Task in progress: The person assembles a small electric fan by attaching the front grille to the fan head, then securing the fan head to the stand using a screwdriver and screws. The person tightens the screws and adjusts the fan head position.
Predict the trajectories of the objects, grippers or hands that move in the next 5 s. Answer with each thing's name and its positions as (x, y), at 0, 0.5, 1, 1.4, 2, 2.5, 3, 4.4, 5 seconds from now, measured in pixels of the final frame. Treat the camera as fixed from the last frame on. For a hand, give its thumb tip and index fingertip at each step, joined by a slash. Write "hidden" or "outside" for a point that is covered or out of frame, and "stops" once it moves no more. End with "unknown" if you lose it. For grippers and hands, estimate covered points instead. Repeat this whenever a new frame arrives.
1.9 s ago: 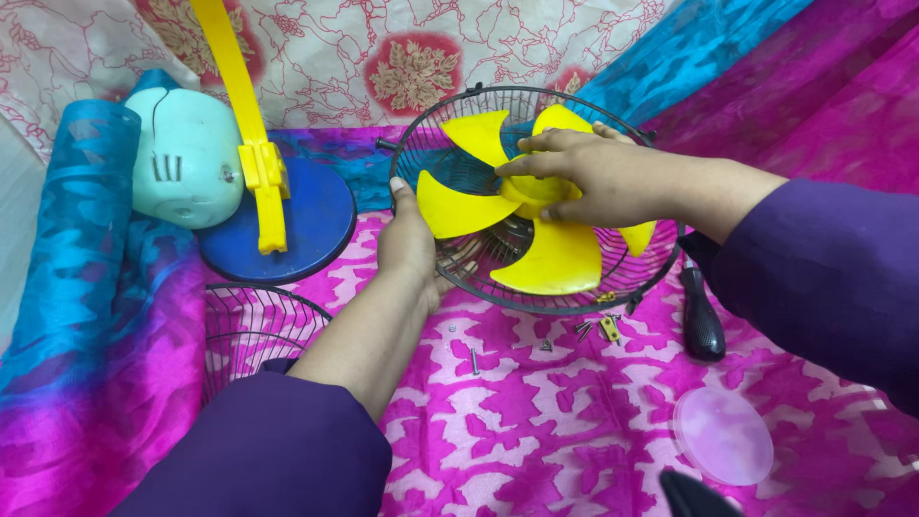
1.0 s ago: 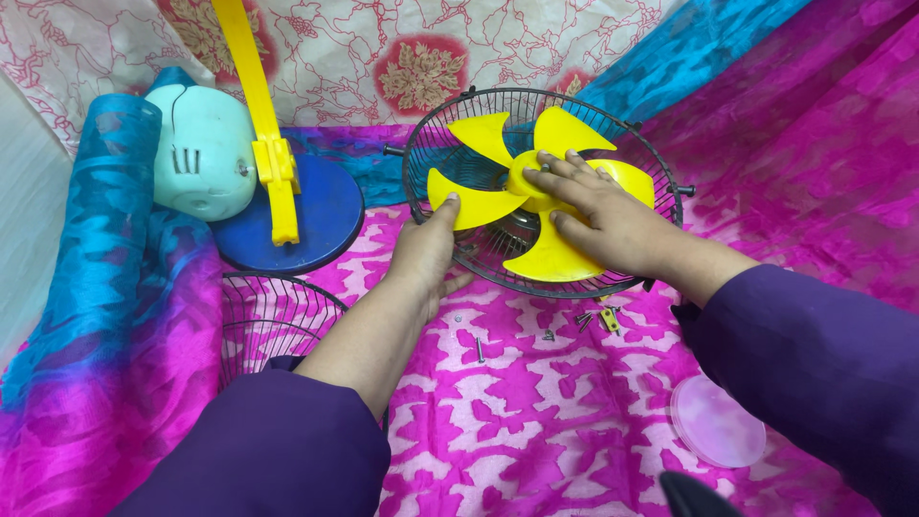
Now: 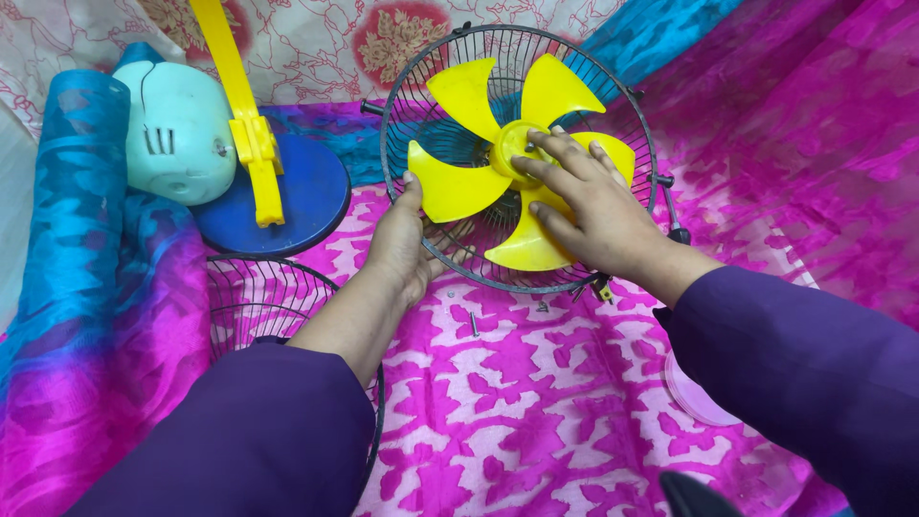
black wire front grille: (266, 359) (266, 359) (266, 359) (266, 359) (242, 395) (166, 405) (336, 352) hidden (505, 134)
left hand: (410, 172)/(449, 191) (413, 175)/(417, 188) (416, 223)/(380, 194) (383, 255)/(369, 236) (373, 234)/(376, 175) (427, 157)/(432, 72) (596, 174)/(559, 73) outside (423, 75)/(350, 91)
right hand: (534, 211)/(518, 160) (519, 219)/(509, 161) (459, 279)/(442, 246) (452, 270)/(440, 245) (467, 244)/(455, 232) (469, 204)/(427, 190) (541, 162)/(501, 136) (711, 61)/(621, 103) (665, 92)/(628, 110)

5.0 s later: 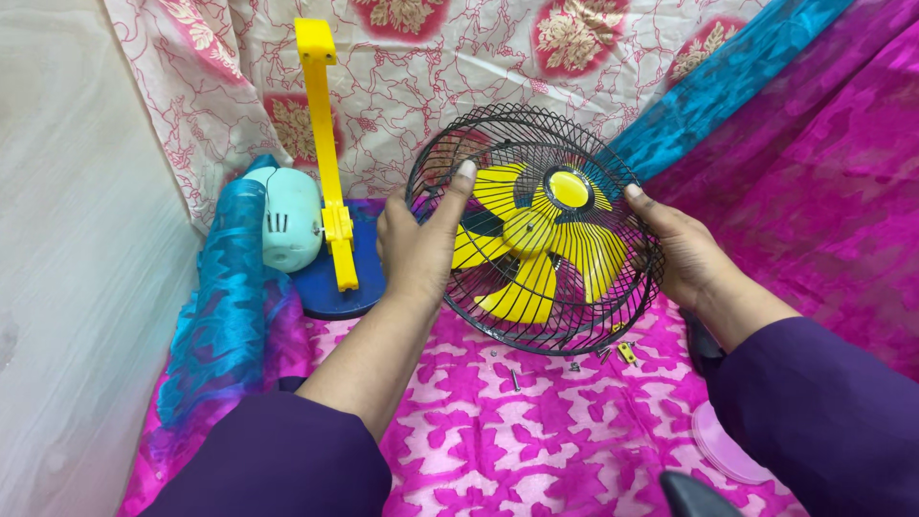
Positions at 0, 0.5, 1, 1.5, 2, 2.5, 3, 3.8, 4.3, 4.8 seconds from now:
black wire front grille: (543, 218) (524, 216) (521, 211) (518, 216) (517, 213) (523, 216) (524, 216) (535, 218) (544, 222) (546, 213)
left hand: (469, 181)/(408, 190) (461, 199)/(402, 208) (457, 203)/(402, 213) (448, 204)/(405, 222) (446, 204)/(396, 217) (455, 201)/(398, 205) (459, 199)/(401, 199) (465, 191)/(405, 207) (486, 195)/(427, 198) (486, 187)/(426, 192)
right hand: (636, 191)/(611, 202) (597, 176)/(588, 189) (592, 178)/(609, 176) (583, 183)/(604, 184) (585, 181)/(607, 179) (600, 191)/(597, 186) (597, 193)/(604, 190) (610, 193)/(619, 191) (611, 205)/(593, 212) (615, 195)/(600, 201)

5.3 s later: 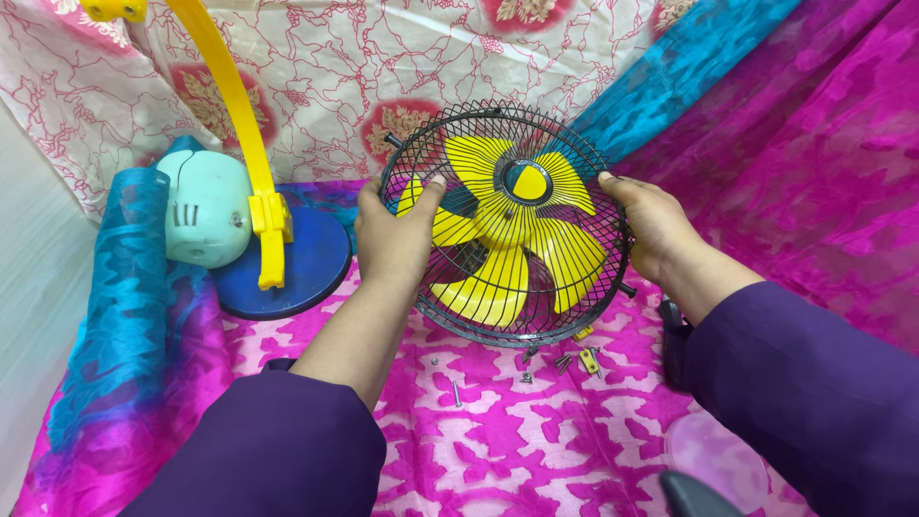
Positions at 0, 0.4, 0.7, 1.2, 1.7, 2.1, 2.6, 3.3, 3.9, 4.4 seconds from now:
black wire front grille: (514, 210) (516, 213) (518, 208) (518, 208) (526, 215) (518, 215) (559, 219) (763, 183) (684, 235) (639, 255)
left hand: (442, 181)/(375, 179) (460, 191)/(383, 181) (462, 185)/(385, 186) (463, 184)/(373, 190) (473, 190)/(387, 176) (477, 181)/(433, 161) (427, 141)/(424, 124) (410, 252)/(374, 230) (407, 277)/(408, 281) (411, 288)/(410, 284)
right hand: (604, 175)/(591, 179) (604, 179)/(602, 184) (617, 186)/(596, 195) (612, 200)/(602, 196) (619, 175)/(582, 188) (598, 200)/(641, 172) (693, 174)/(676, 232) (650, 288)/(639, 282) (636, 316)/(616, 312) (608, 293)/(558, 316)

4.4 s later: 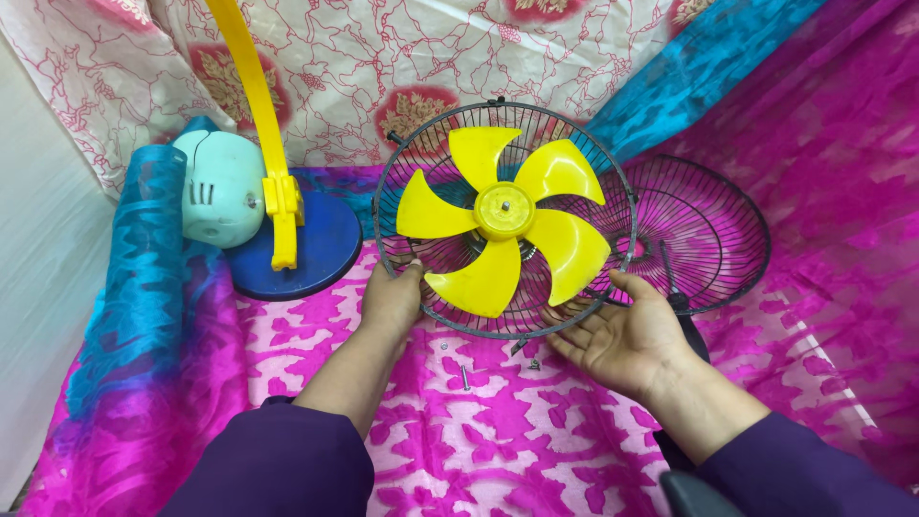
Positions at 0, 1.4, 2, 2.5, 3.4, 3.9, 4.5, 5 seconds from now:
fan head with yellow blades and black rear grille: (504, 215) (487, 229) (479, 210) (484, 201) (479, 200) (484, 211) (516, 159) (503, 172)
yellow fan stand with blue base: (281, 198) (269, 211) (303, 218) (311, 216) (319, 226) (331, 226) (406, 230) (407, 236)
mint green motor cover: (221, 190) (210, 203) (244, 213) (255, 206) (218, 233) (229, 243) (272, 233) (297, 216)
left hand: (418, 261)/(417, 258) (308, 252)/(307, 242) (347, 268)/(346, 252) (352, 268)/(342, 249) (362, 281)/(366, 260) (356, 263)/(370, 254) (422, 247)/(433, 244) (426, 241)/(445, 258)
right hand: (612, 270)/(562, 292) (473, 368)/(458, 381) (533, 258)/(521, 262) (538, 251)/(527, 252) (521, 273)/(514, 266) (546, 290)/(529, 267) (602, 274)/(579, 227) (597, 284)/(573, 235)

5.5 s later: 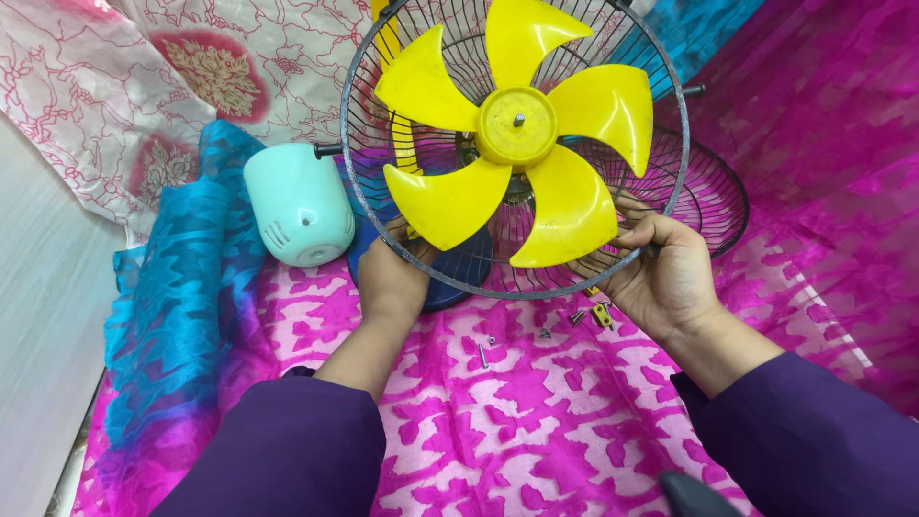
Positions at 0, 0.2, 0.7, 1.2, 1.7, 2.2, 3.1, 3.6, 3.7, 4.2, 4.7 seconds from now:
fan head with yellow blades and black rear grille: (517, 129) (513, 127) (501, 125) (489, 100) (477, 122) (459, 126) (474, 147) (473, 162) (478, 165) (484, 171) (487, 170)
yellow fan stand with blue base: (411, 208) (404, 218) (422, 262) (424, 272) (415, 262) (356, 275) (345, 284) (345, 289) stops
left hand: (438, 246)/(418, 223) (427, 242)/(397, 219) (417, 241)/(398, 222) (415, 226)/(388, 196) (374, 229)/(372, 208) (356, 204)/(373, 187) (237, 174)/(308, 150) (293, 180)/(315, 204) (296, 181)/(319, 205) (296, 185)/(321, 215) (292, 186)/(321, 212)
right hand: (628, 236)/(605, 195) (627, 235)/(597, 194) (624, 230)/(584, 194) (610, 210)/(560, 180) (604, 203)/(550, 183) (612, 186)/(555, 187) (631, 174)/(570, 168) (613, 194)/(564, 184) (616, 195)/(568, 191) (623, 183)/(612, 165) (615, 142)/(603, 129)

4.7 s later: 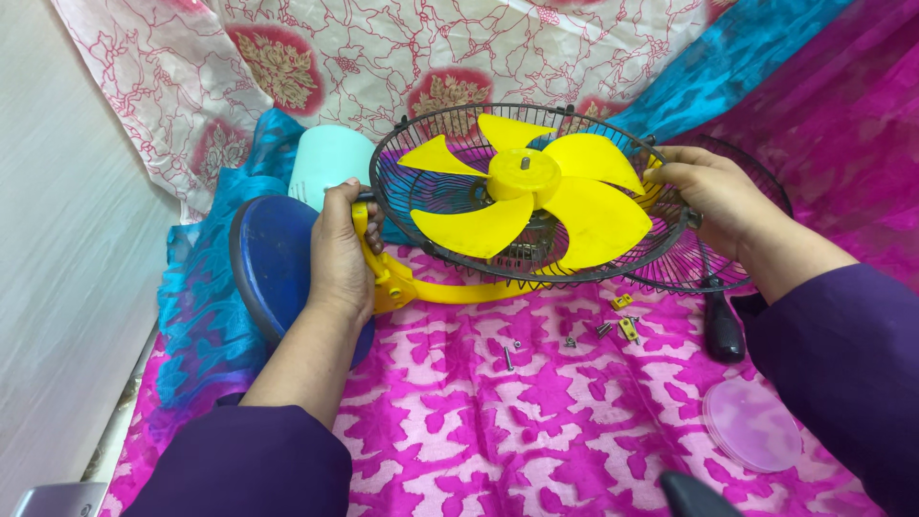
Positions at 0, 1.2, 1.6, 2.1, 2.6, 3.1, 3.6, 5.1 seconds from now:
fan head with yellow blades and black rear grille: (524, 184) (497, 167) (491, 166) (492, 171) (495, 174) (515, 181) stops
yellow fan stand with blue base: (388, 284) (385, 278) (380, 276) (379, 278) (376, 283) (392, 291) (399, 296) (398, 311)
left hand: (348, 181)/(370, 207) (300, 177)/(345, 169) (303, 172)/(345, 164) (309, 169)/(350, 174) (315, 173)/(350, 196) (352, 186)/(374, 210) (355, 191)/(384, 205) (384, 198)/(397, 236)
right hand: (652, 167)/(640, 154) (651, 177)/(665, 162) (616, 173)/(602, 146) (611, 198)/(592, 146) (614, 201)/(595, 169) (680, 161)/(612, 177) (634, 276)/(627, 275) (613, 225)/(599, 239)

